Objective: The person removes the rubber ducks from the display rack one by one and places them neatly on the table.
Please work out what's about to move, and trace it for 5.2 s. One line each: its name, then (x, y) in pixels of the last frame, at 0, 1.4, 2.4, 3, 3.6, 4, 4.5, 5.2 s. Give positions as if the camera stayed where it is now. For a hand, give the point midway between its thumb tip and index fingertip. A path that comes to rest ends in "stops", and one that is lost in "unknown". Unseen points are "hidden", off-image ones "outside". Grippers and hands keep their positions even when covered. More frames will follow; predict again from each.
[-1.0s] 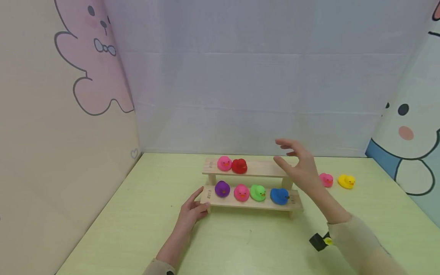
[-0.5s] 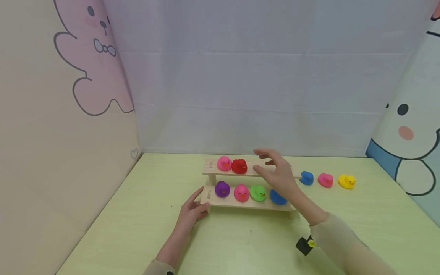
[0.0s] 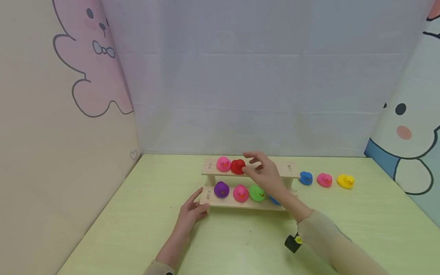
red rubber duck: (238, 167) (238, 167) (239, 168) (248, 168) (262, 174) (277, 175) (298, 175) (317, 178)
right hand: (242, 162) (239, 164) (238, 165) (247, 166) (260, 171) (277, 175) (299, 175) (319, 177)

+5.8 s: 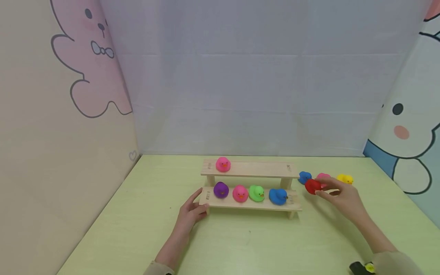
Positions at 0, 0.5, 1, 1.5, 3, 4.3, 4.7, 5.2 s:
red rubber duck: (313, 186) (312, 195) stops
right hand: (315, 185) (314, 195) (313, 195) (312, 195) (309, 164) (250, 157) (234, 158) (224, 156)

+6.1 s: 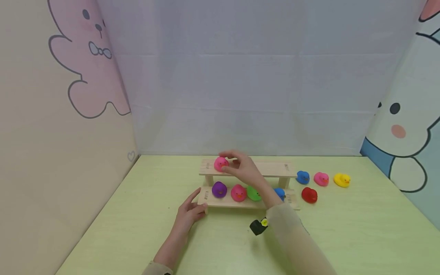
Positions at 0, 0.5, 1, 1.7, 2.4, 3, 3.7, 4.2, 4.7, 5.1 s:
pink rubber duck: (221, 164) (221, 164) (221, 164) (228, 163) (249, 158) (275, 158) (304, 167) (317, 175) (328, 182) (331, 190)
right hand: (219, 162) (219, 162) (219, 162) (226, 160) (248, 157) (275, 158) (304, 167) (317, 173) (329, 179) (331, 190)

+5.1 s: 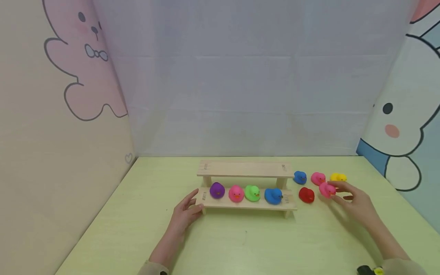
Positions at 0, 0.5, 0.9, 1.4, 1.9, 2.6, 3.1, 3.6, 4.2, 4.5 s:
right hand: (328, 189) (327, 195) (327, 195) (327, 193) (322, 186) (305, 186) (293, 191) (283, 194) (276, 195) (276, 196)

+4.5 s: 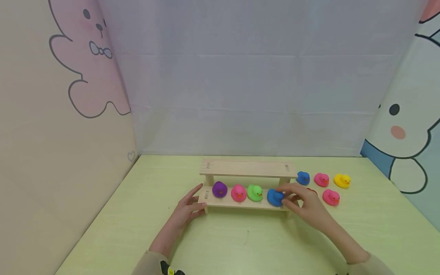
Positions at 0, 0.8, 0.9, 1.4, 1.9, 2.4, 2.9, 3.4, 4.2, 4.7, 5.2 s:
large blue rubber duck: (276, 198) (273, 199) (273, 199) (272, 199) (276, 197) (287, 191) (300, 187) (321, 181) (345, 182) (350, 188) (352, 193)
right hand: (279, 196) (274, 199) (274, 199) (271, 199) (277, 197) (287, 192) (302, 188) (323, 182) (347, 181) (352, 187) (353, 193)

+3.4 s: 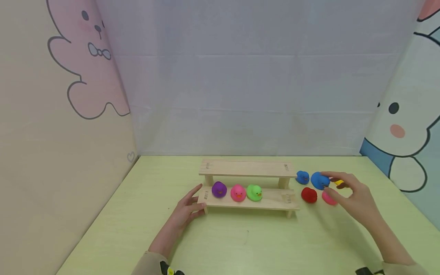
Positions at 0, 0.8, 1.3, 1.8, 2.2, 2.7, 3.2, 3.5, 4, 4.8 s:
large blue rubber duck: (320, 180) (344, 182) (350, 187) (351, 192) (352, 196) stops
right hand: (322, 181) (347, 181) (351, 186) (353, 192) (353, 196) (352, 195) (353, 196) (353, 195) (352, 188) (329, 177)

